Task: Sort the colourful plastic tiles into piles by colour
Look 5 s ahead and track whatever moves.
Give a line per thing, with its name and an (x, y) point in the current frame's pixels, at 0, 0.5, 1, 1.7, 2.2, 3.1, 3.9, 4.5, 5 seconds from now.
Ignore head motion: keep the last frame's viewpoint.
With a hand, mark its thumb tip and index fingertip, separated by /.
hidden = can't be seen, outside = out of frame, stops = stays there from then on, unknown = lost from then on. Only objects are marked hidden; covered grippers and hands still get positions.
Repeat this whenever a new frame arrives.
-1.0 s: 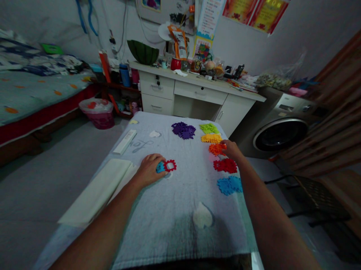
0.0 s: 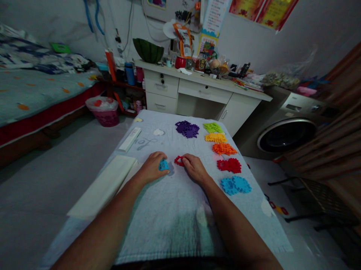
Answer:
small stack of red tiles: (180, 160) (183, 162) (220, 159) (220, 163) hidden hidden hidden hidden hidden
small stack of blue tiles: (164, 165) (165, 165) (166, 166) (167, 166) (166, 166) (229, 179) hidden hidden hidden
left hand: (168, 171)/(168, 160) (169, 171)/(167, 161) (167, 171)/(168, 162) (170, 172)/(170, 159) (159, 161)/(163, 152) (165, 163)/(166, 155) (161, 161)/(166, 155) (159, 158)/(165, 155) (166, 165)/(168, 162)
right hand: (182, 159)/(180, 162) (181, 167)/(182, 156) (220, 163)/(216, 152) (215, 164)/(213, 155) (166, 174)/(166, 160) (228, 180)/(225, 170) (244, 179)/(241, 173) (240, 179)/(242, 173) (229, 181)/(234, 173)

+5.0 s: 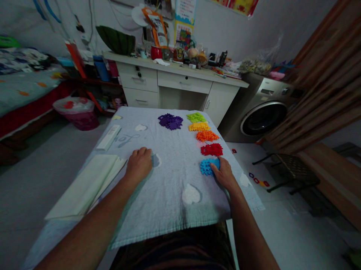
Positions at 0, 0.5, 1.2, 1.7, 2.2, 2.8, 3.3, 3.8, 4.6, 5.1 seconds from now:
pile of blue tiles: (210, 167) (210, 165) (211, 166) (192, 152) (169, 148) (164, 144) stops
pile of red tiles: (212, 150) (212, 150) (212, 150) (212, 150) (212, 150) (210, 150) (203, 153) (188, 143) (169, 143) (166, 144)
left hand: (150, 158)/(153, 155) (153, 161)/(154, 155) (209, 182)/(207, 156) (194, 167)/(192, 146) (163, 146)/(156, 130) (191, 163)/(192, 148) (203, 160)/(200, 146) (188, 151)/(188, 135) (162, 148)/(161, 143) (158, 143)/(158, 139)
right hand: (212, 163)/(216, 156) (211, 162)/(215, 155) (208, 158)/(208, 156) (195, 148)/(194, 148) (187, 141)/(186, 137) (213, 145)/(218, 143) (203, 143)/(203, 143) (189, 132)/(187, 137) (173, 149)/(172, 136) (170, 144)/(167, 140)

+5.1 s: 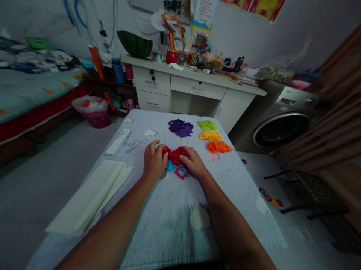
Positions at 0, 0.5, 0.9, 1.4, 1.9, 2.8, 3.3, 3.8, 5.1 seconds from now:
pile of red tiles: (176, 156) (173, 158) (173, 159) (173, 163) (152, 173) stops
pile of orange tiles: (219, 147) (216, 146) (214, 148) (206, 149) (168, 160) (177, 162) (170, 155) (187, 169) (187, 169)
pile of yellow tiles: (210, 136) (210, 136) (210, 136) (210, 136) (210, 136) (210, 136) (210, 136) (207, 135) (165, 155)
left hand: (167, 153)/(167, 148) (179, 167)/(174, 169) (171, 165)/(173, 158) (170, 158)/(169, 155) (160, 151)/(163, 147) (175, 164)/(174, 150) (159, 152)/(159, 150) (168, 156)/(168, 154) (156, 148)/(159, 147)
right hand: (180, 156)/(177, 150) (216, 144)/(225, 139) (211, 150)/(216, 145) (201, 154)/(205, 147) (171, 156)/(171, 145) (209, 152)/(210, 146) (176, 157)/(173, 150) (208, 132)/(214, 130) (169, 156)/(167, 146)

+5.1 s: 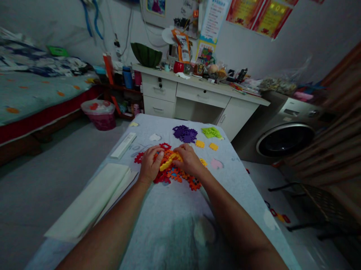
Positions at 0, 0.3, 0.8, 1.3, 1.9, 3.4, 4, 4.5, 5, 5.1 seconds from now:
pile of yellow tiles: (170, 160) (178, 167) (178, 168) (171, 167) (179, 168) (181, 179) stops
pile of purple tiles: (185, 133) (185, 133) (185, 133) (185, 133) (185, 133) (186, 140) (181, 153) stops
purple window tile: hidden hidden hidden hidden hidden hidden (182, 137) (182, 137) (190, 136) (189, 135)
left hand: (162, 153)/(165, 152) (171, 161)/(170, 156) (166, 158)/(166, 158) (162, 155)/(163, 153) (172, 166)/(172, 161) (165, 155)/(163, 152) stops
right hand: (174, 162)/(172, 152) (190, 145)/(190, 142) (190, 153)/(192, 145) (168, 172)/(169, 150) (194, 159)/(193, 148) (185, 143)/(186, 136) (178, 132)/(182, 132) (175, 136)/(178, 127) (189, 141)/(189, 135) (189, 143)/(189, 136)

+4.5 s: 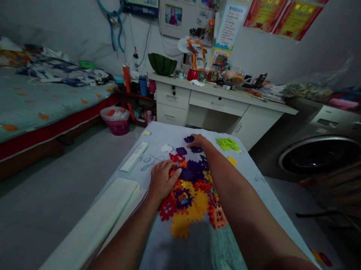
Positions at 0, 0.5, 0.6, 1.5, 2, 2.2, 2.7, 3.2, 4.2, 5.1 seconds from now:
pile of purple tiles: (193, 170) (193, 170) (193, 170) (192, 170) (182, 171) (182, 168) (184, 164) (182, 166) (189, 176) (188, 177)
purple window tile: (196, 149) (205, 148) (205, 148) (200, 160) hidden hidden hidden hidden hidden hidden
left hand: (180, 169)/(178, 166) (180, 169)/(178, 167) (179, 169)/(177, 166) (179, 170)/(176, 165) (172, 165)/(169, 158) (174, 166)/(171, 159) (176, 168)/(173, 159) (176, 168)/(173, 160) (178, 170)/(176, 163) (180, 170)/(177, 162)
right hand: (187, 147)/(191, 137) (204, 154)/(204, 147) (204, 157)/(204, 149) (197, 168)/(195, 157) (193, 197)/(185, 172) (197, 186)/(189, 169) (192, 178)/(192, 169) (182, 161)/(179, 149) (189, 145)/(184, 139) (194, 194)/(189, 173)

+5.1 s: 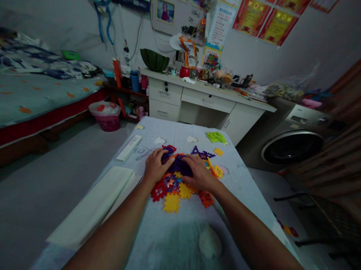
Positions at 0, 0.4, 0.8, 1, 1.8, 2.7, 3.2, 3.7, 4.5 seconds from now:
pile of purple tiles: (179, 164) (179, 157) (179, 155) (179, 153) (178, 149) (181, 149) (174, 154) (173, 160) (173, 161)
left hand: (172, 158)/(169, 152) (174, 161)/(170, 151) (170, 159)/(170, 152) (166, 155)/(168, 150) (170, 157)/(169, 153) (167, 153)/(169, 152) (167, 153)/(168, 150) (171, 157)/(170, 152) (171, 157)/(170, 152)
right hand: (184, 177)/(180, 160) (191, 166)/(185, 151) (191, 154)/(192, 141) (172, 173)/(171, 158) (181, 152)/(179, 144) (188, 158)/(188, 145) (177, 164)/(172, 146) (206, 140)/(215, 128) (219, 143)/(218, 134)

